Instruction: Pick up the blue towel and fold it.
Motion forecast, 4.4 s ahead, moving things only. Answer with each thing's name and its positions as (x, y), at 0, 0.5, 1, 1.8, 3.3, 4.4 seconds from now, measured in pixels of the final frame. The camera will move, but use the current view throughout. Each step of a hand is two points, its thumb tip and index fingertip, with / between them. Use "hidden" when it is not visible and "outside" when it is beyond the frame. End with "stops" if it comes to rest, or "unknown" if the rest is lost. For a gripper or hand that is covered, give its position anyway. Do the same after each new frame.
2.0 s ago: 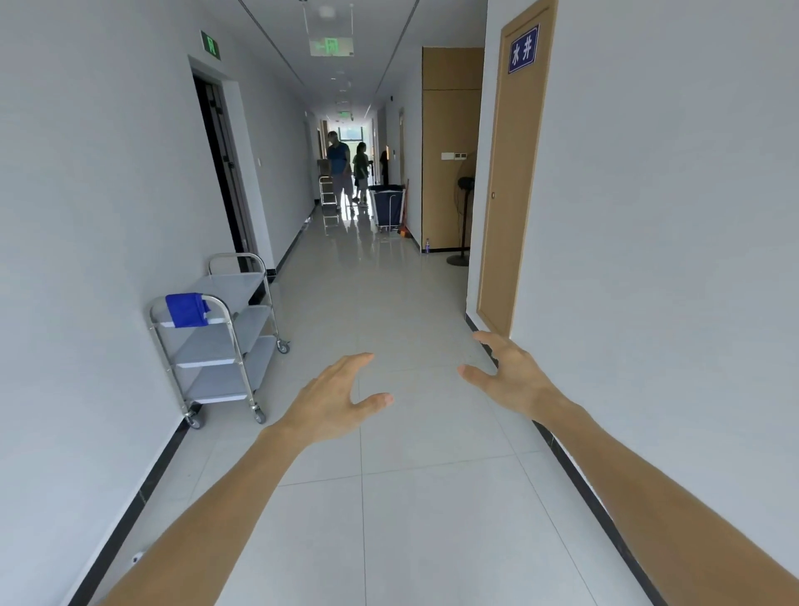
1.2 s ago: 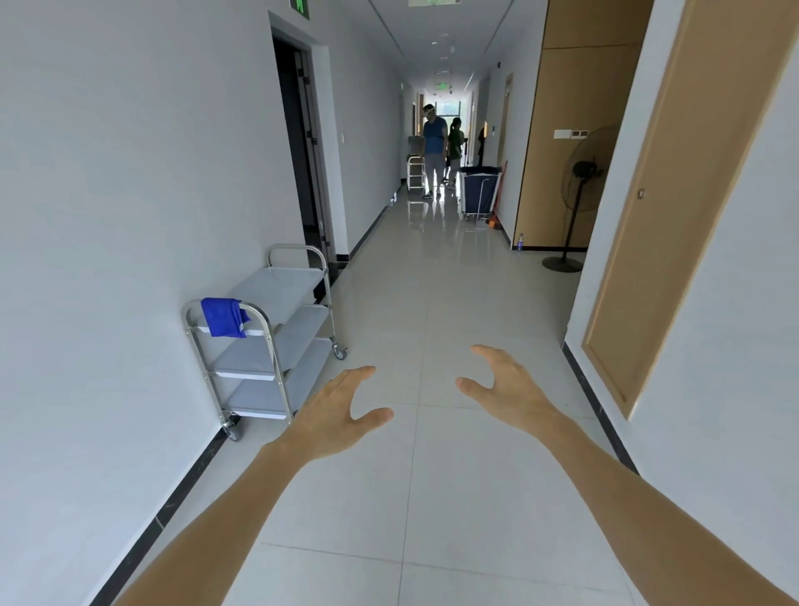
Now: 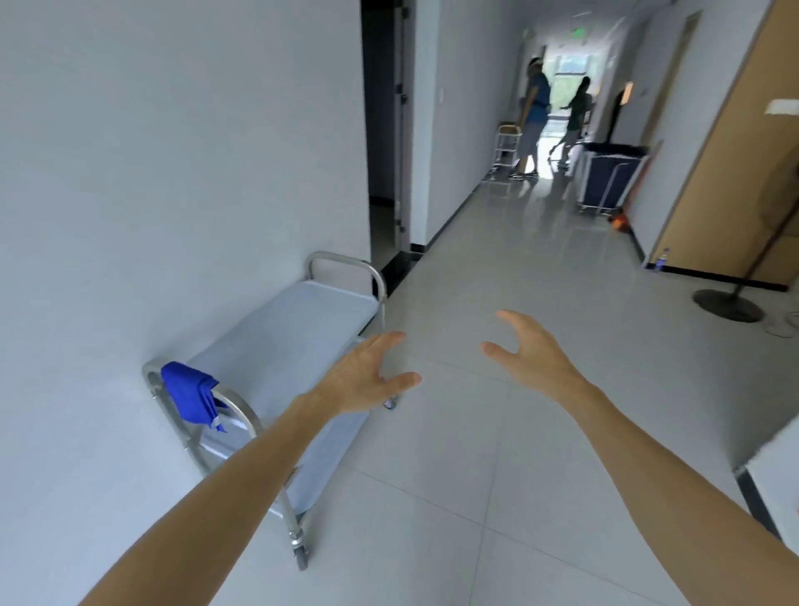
blue towel: (192, 392) (192, 392) (192, 392) (192, 392) (145, 311) (143, 298)
left hand: (415, 373)/(401, 333) (334, 307)/(320, 285) (235, 292)/(220, 285) (187, 373)/(186, 385) (121, 286)/(127, 283) (99, 263)/(108, 257)
right hand: (483, 342)/(498, 310) (374, 281)/(380, 262) (275, 279)/(277, 267) (176, 342)/(172, 350) (145, 262)/(151, 281) (159, 250)/(145, 277)

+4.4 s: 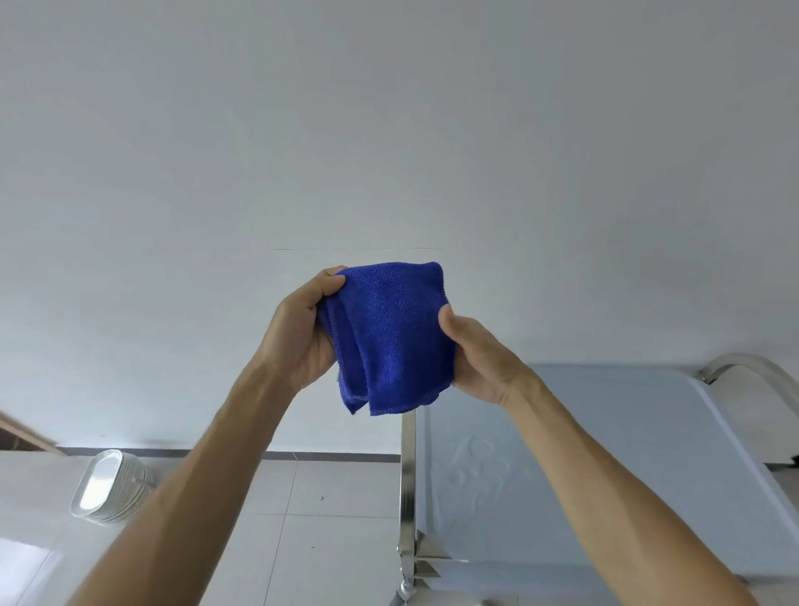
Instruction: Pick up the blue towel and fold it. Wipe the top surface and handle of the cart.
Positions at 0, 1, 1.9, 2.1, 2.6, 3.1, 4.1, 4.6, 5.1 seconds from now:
blue towel: (390, 335) outside outside outside outside outside outside (770, 406) outside
left hand: (347, 281)/(359, 281) (758, 455)/(755, 462) (756, 466)/(761, 460) (743, 480)/(740, 463) (735, 499)/(706, 469) (739, 496)/(710, 461) (729, 472)/(701, 439) (718, 472)/(688, 447) (718, 473)/(688, 447)
right hand: (430, 302)/(400, 318) outside outside outside outside outside outside (755, 373)/(785, 356) outside

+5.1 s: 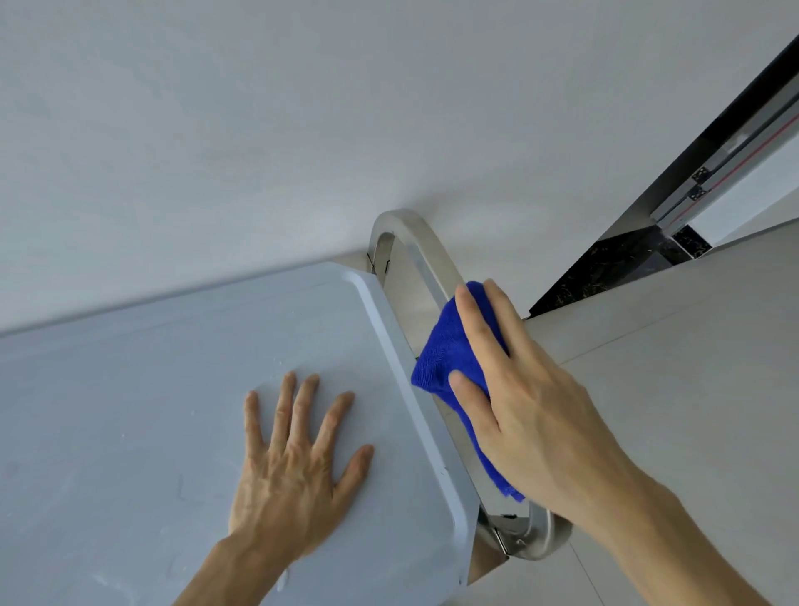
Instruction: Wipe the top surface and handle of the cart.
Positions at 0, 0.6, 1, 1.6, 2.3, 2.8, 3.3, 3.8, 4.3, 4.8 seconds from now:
blue towel: (457, 360) (404, 272) (416, 284) (418, 271) (445, 328) (450, 340) (512, 599) (395, 573) (238, 593) (357, 404)
left hand: (360, 449)/(335, 403) (359, 446)/(335, 400) (358, 449)/(336, 401) (361, 450)/(337, 406) (361, 450)/(338, 405) (360, 448)/(337, 405) (288, 510)/(285, 448) (112, 574)/(122, 497) (105, 553)/(109, 475) (108, 550)/(111, 474)
right hand: (452, 376)/(458, 290) (393, 234)/(390, 206) (384, 232)/(383, 216) (429, 199)/(418, 218) (430, 319)/(464, 242) (440, 348)/(448, 254) outside/(534, 509) (326, 605)/(348, 499) outside/(149, 580) (289, 394)/(337, 335)

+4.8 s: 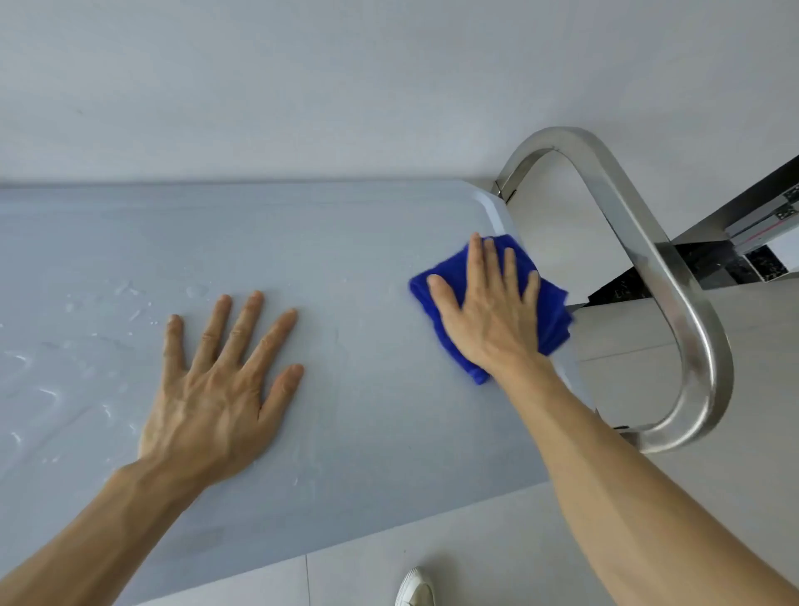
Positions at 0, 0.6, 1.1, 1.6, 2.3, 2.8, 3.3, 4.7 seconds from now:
blue towel: (491, 304) (489, 272) (456, 284) (381, 242) (396, 243) (487, 406) (471, 406) (344, 457)
left hand: (289, 367)/(283, 314) (288, 373)/(282, 320) (289, 374)/(280, 318) (289, 375)/(282, 321) (289, 372)/(282, 316) (285, 373)/(278, 318) (59, 423)/(69, 361) (59, 422)/(68, 354)
right hand: (436, 280)/(476, 242) (446, 252)/(492, 216) (398, 306)/(418, 253) (316, 249)/(346, 201) (327, 244)/(358, 201) (421, 421)/(442, 355) (398, 388)/(447, 333) (262, 529)/(283, 436)

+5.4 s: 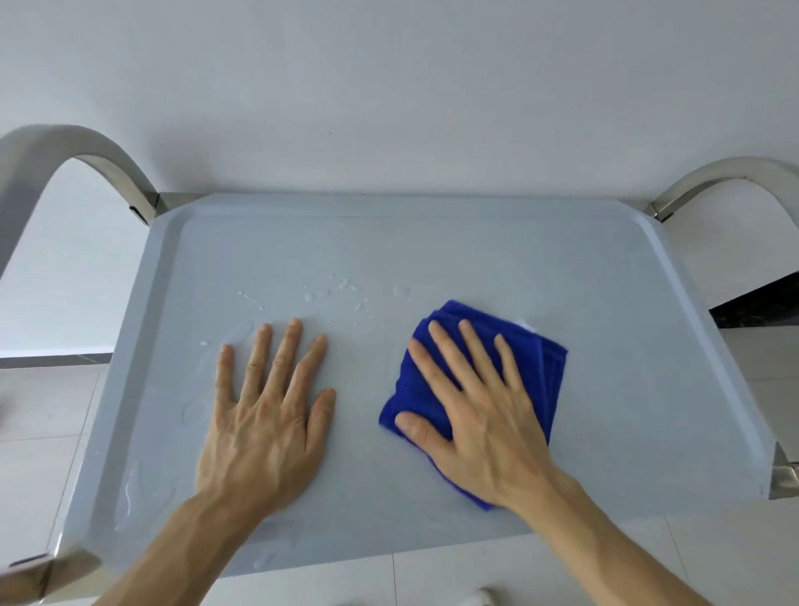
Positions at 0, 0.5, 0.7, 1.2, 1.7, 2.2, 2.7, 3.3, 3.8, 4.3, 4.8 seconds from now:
blue towel: (477, 392) (415, 243) (474, 238) (433, 248) (478, 284) (479, 290) (369, 269) (297, 257) (285, 236) (209, 244) (307, 371)
left hand: (326, 389)/(314, 340) (327, 392)/(315, 346) (323, 365)/(309, 326) (304, 326)/(294, 280) (305, 324)/(296, 274) (438, 290)/(411, 282) (332, 211)/(329, 193) (364, 257)/(332, 213) (325, 239)/(329, 195) (186, 238)/(229, 202) (364, 373)/(352, 318)
right hand: (405, 410)/(420, 349) (362, 249)/(367, 206) (425, 234)/(432, 196) (366, 242)/(395, 203) (423, 276)/(429, 239) (505, 276)/(491, 252) (450, 283)/(438, 253) (426, 314)/(428, 283) (424, 315)/(428, 281) stops

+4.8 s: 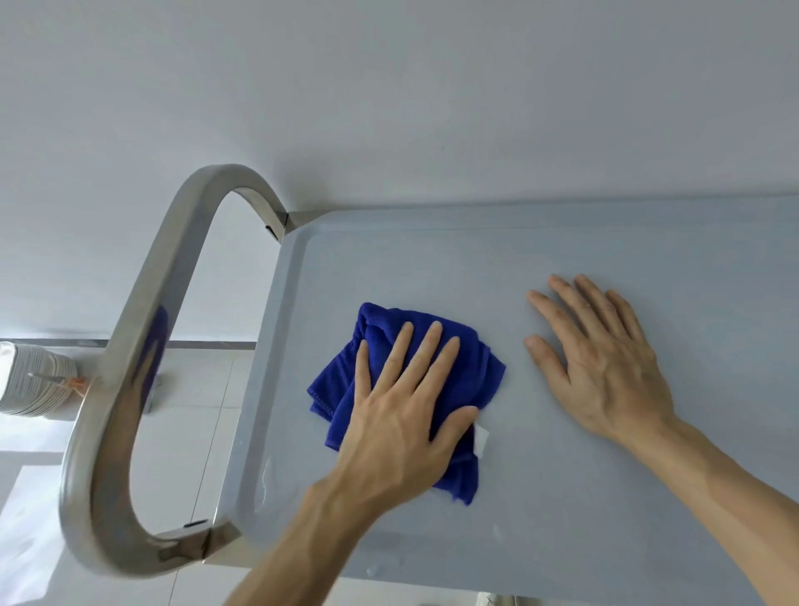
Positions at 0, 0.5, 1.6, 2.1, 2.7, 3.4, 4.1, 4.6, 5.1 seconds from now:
blue towel: (407, 390) (392, 373) (505, 496) (367, 484) (482, 487) (294, 336) (315, 299) (364, 402) (426, 258)
left hand: (465, 398)/(453, 338) (436, 376)/(446, 327) (578, 562)/(551, 474) (441, 521)/(411, 446) (539, 559)/(528, 474) (344, 326)/(322, 278) (368, 295)/(346, 248) (423, 441)/(408, 367) (484, 273)/(473, 221)
right hand: (538, 337)/(543, 295) (535, 337)/(538, 294) (536, 335)/(534, 293) (542, 331)/(537, 293) (594, 380)/(585, 335) (590, 385)/(581, 333) (580, 378)/(580, 334) (527, 367)/(519, 322) (531, 367)/(520, 324)

